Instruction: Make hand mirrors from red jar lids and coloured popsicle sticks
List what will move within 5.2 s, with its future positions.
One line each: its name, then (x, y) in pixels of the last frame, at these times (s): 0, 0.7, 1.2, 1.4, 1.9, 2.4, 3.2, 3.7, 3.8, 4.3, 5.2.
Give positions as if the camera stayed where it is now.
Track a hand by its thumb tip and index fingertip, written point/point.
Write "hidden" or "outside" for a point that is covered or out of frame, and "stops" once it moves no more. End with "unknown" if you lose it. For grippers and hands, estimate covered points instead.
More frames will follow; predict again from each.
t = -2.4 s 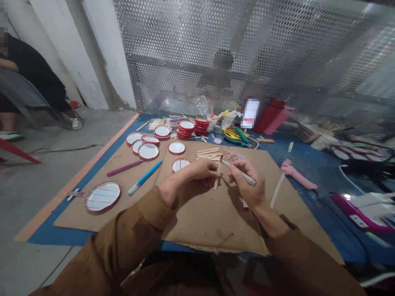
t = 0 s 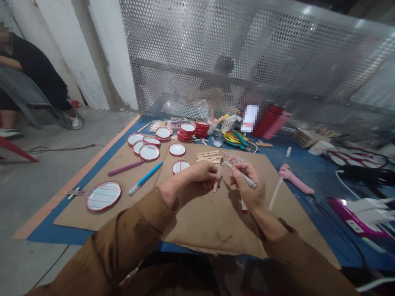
white marker pen: (241, 174) (239, 175) (239, 176) (240, 176) (238, 177) (242, 176) (240, 176) (238, 176) (239, 176) (247, 172) (257, 171)
right hand: (231, 168)/(230, 169) (230, 168)/(230, 169) (230, 169)/(229, 171) (231, 169)/(230, 171) (228, 169)/(228, 172) (234, 168)/(234, 172) (230, 169)/(230, 171) (230, 170)/(230, 171) (230, 169)/(230, 171) (238, 168)/(238, 167) (261, 182)/(248, 174)

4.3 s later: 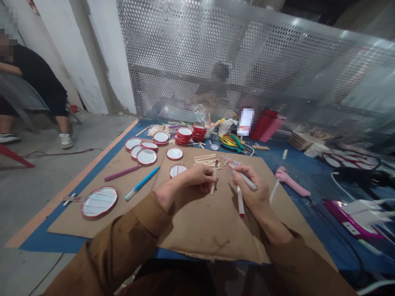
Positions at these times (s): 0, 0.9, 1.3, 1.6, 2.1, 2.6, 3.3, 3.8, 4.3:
white marker pen: (243, 176) (253, 174) (253, 177) (253, 179) (253, 183) stops
purple marker pen: hidden (250, 194) (250, 194) (250, 188) (270, 184) (256, 168) (231, 181) stops
right hand: (234, 172)/(234, 171) (257, 185)/(244, 177) (254, 188)/(245, 185) (250, 191)/(245, 193) (261, 181)/(264, 183) (244, 160)/(244, 161) (222, 175)/(219, 175) stops

